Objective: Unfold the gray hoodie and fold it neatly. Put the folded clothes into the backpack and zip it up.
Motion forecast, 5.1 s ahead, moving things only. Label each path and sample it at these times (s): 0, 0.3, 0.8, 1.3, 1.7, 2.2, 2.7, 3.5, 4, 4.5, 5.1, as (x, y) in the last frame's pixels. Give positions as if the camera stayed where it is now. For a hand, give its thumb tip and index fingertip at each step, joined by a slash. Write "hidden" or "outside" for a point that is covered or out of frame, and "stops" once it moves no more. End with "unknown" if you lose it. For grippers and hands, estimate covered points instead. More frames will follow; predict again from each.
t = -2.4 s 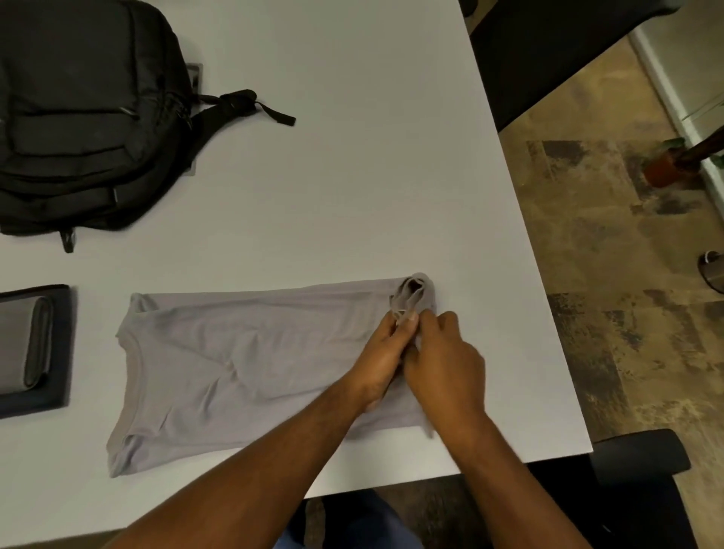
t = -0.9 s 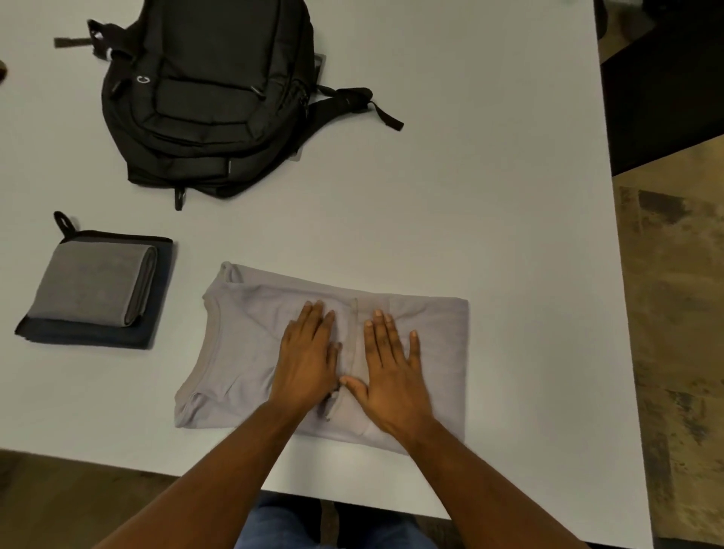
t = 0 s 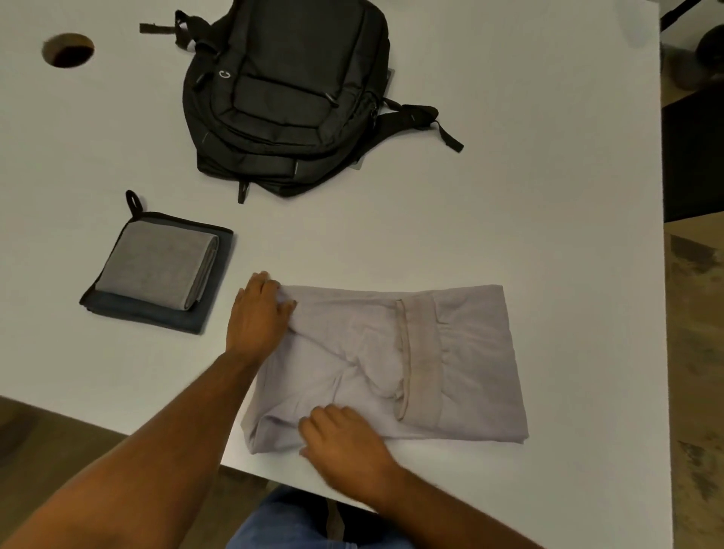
light gray sweatshirt: (382, 364) (381, 366) (394, 362) (464, 378) (453, 383) (463, 378) (449, 365) (452, 368) (463, 348) stops
stack of folded gray and dark towels: (158, 269) (158, 269) (158, 269) (158, 269) (158, 269) (158, 269) (158, 269) (158, 269) (158, 269) (158, 269) (180, 275)
left hand: (290, 304)/(277, 289) (291, 308)/(271, 286) (297, 279)/(289, 273) (479, 255)/(478, 246) (501, 293)/(498, 292) (507, 312)/(505, 284) (449, 354)/(442, 315) (412, 353)/(409, 314) (238, 285)/(225, 250) (138, 246)/(114, 227) (148, 255)/(127, 257)
right hand: (303, 453)/(308, 431) (276, 474)/(274, 419) (326, 429)/(318, 400) (505, 431)/(504, 404) (518, 433)/(512, 423) (540, 439)/(554, 421) (472, 353)/(482, 319) (460, 333)/(473, 315) (277, 313)/(296, 276) (199, 286)/(230, 255) (186, 281)/(222, 270)

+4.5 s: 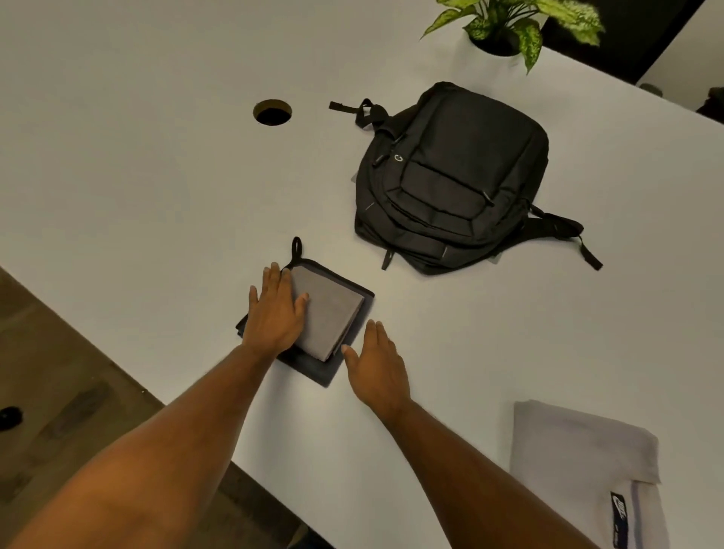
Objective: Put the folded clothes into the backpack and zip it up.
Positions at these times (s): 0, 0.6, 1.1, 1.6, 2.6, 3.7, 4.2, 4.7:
light gray sweatshirt: (585, 475) (585, 475) (585, 475) (585, 475) (585, 475) (624, 438) outside outside
stack of folded gray and dark towels: (315, 317) (316, 321) (339, 344) (388, 381) (595, 503) (592, 503) outside outside
left hand: (303, 292)/(284, 268) (301, 298)/(279, 294) (330, 330)/(295, 323) (380, 368)/(348, 357) (634, 526)/(573, 474) (601, 511)/(587, 451) outside/(709, 533) outside
right hand: (346, 344)/(373, 319) (330, 333)/(358, 329) (354, 358)/(372, 357) (414, 389)/(432, 388) (662, 533)/(671, 523) (606, 512)/(629, 477) outside outside

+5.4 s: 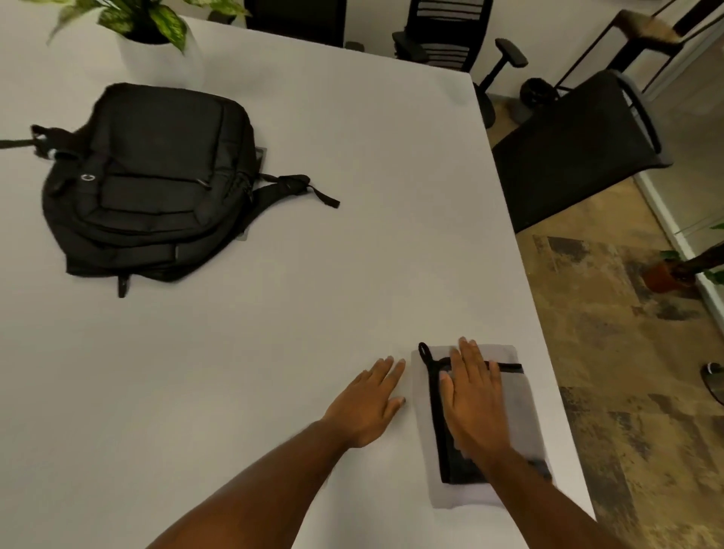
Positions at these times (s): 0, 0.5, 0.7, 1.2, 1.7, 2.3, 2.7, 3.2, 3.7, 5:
black backpack: (153, 179) (153, 179) (153, 179) (166, 182) (170, 190) (193, 232) (218, 274) (248, 330) (260, 366) (263, 361)
left hand: (403, 394)/(400, 357) (244, 315)/(236, 288) (186, 287)/(172, 263) (146, 265)/(130, 233) (150, 275)/(144, 246) (184, 329)/(175, 297) (205, 388)/(204, 346) (240, 472)/(240, 421) (271, 511)/(262, 465) (283, 451)/(273, 402)
right hand: (446, 374)/(454, 349) (283, 315)/(293, 288) (225, 294)/(238, 267) (189, 251)/(190, 222) (206, 268)/(198, 234) (242, 320)/(233, 283) (277, 373)/(265, 331) (318, 445)/(304, 398) (337, 502)/(326, 447) (376, 371)/(371, 367)

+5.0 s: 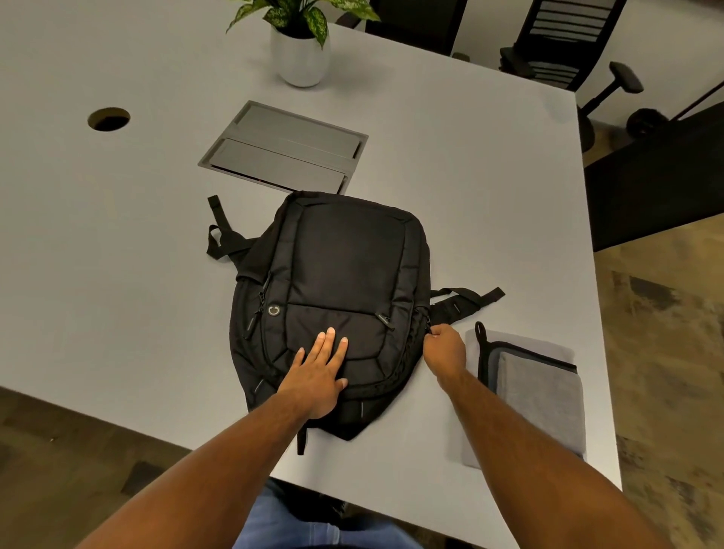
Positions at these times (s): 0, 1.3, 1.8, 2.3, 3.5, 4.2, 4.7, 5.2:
left hand: (344, 376)/(343, 336) (332, 385)/(344, 337) (314, 373)/(329, 358) (333, 400)/(331, 386) (218, 359)/(228, 352) (245, 360)/(243, 353) (219, 330)/(229, 329) (235, 280)/(238, 280)
right hand: (432, 337)/(428, 334) (351, 425)/(356, 427) (346, 390)/(346, 388) (360, 402)/(355, 357) (351, 401)/(355, 359) (310, 398)/(313, 350) (314, 394)/(316, 351) (324, 403)/(326, 357)

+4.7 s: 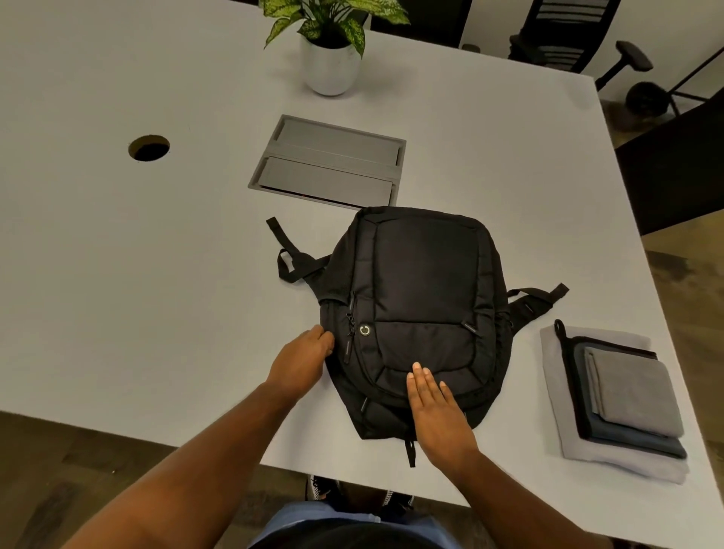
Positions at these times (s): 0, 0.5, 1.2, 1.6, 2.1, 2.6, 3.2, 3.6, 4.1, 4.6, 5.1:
light gray sweatshirt: (620, 458) (620, 458) (620, 458) (620, 458) (620, 458) (620, 460) (619, 471) (619, 479) (577, 414) (558, 370) (489, 315)
stack of folded gray and dark towels: (626, 394) (626, 394) (626, 394) (626, 394) (626, 394) (626, 399) (624, 407) (622, 417) (628, 459) (612, 419) (513, 362)
black backpack: (416, 321) (419, 322) (429, 309) (439, 301) (443, 296) (448, 297) (467, 294) (463, 295) (472, 292) (473, 289) (479, 280)
left hand: (315, 355)/(327, 354) (323, 304)/(327, 304) (448, 395)/(445, 374) (464, 387)/(465, 363) (465, 379)/(467, 366) (476, 377)/(473, 359) (487, 355)/(514, 325) (496, 363)/(516, 345) (485, 336)/(543, 318) (493, 291)/(547, 275) (497, 255)/(548, 231)
right hand: (421, 408)/(417, 366) (431, 416)/(428, 371) (455, 396)/(452, 356) (477, 377)/(471, 346) (599, 374)/(579, 311) (607, 381)/(584, 330) (598, 388)/(578, 341) (589, 384)/(587, 357) (608, 435)/(597, 405) (599, 381)/(581, 360) (527, 341)/(504, 310)

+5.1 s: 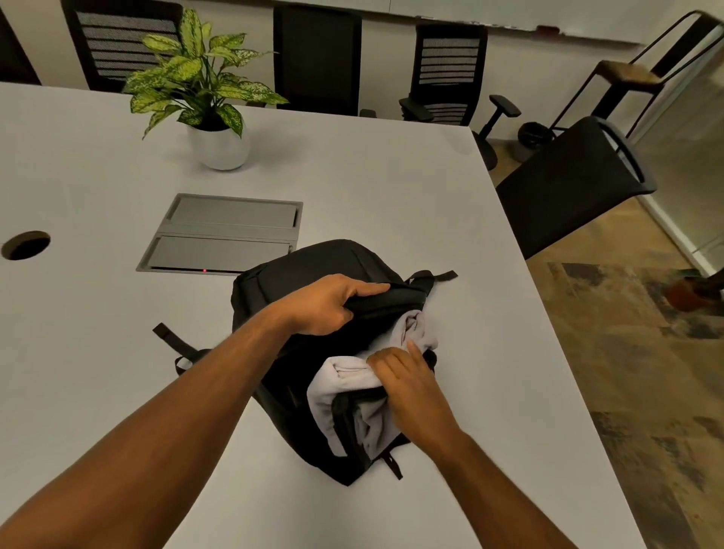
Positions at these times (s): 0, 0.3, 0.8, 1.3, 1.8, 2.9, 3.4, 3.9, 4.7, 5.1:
light gray sweatshirt: (356, 371) (347, 346) (340, 339) (392, 355) (396, 360) (316, 390) hidden hidden hidden hidden
stack of folded gray and dark towels: (371, 421) (353, 397) (350, 382) (348, 367) (352, 372) (340, 349) hidden hidden hidden hidden
black backpack: (328, 342) (328, 335) (331, 326) (334, 321) (334, 327) (329, 319) (325, 330) (322, 361) (315, 368) (335, 381)
left hand: (343, 314)/(386, 284) (336, 308)/(380, 279) (334, 301)/(378, 272) (339, 296)/(386, 269) (337, 299)/(383, 273) (337, 307)/(378, 278) (348, 382)/(389, 348) (320, 454)/(369, 435) (204, 396)/(200, 364) (251, 375)/(264, 366)
right hand: (395, 392)/(371, 363) (363, 392)/(379, 363) (334, 403)/(345, 361) (315, 384)/(335, 347) (355, 436)/(357, 379) (365, 390)/(357, 350) (425, 354)/(424, 343) (351, 377)/(345, 348) (320, 405)/(339, 364) (339, 425)/(361, 397)

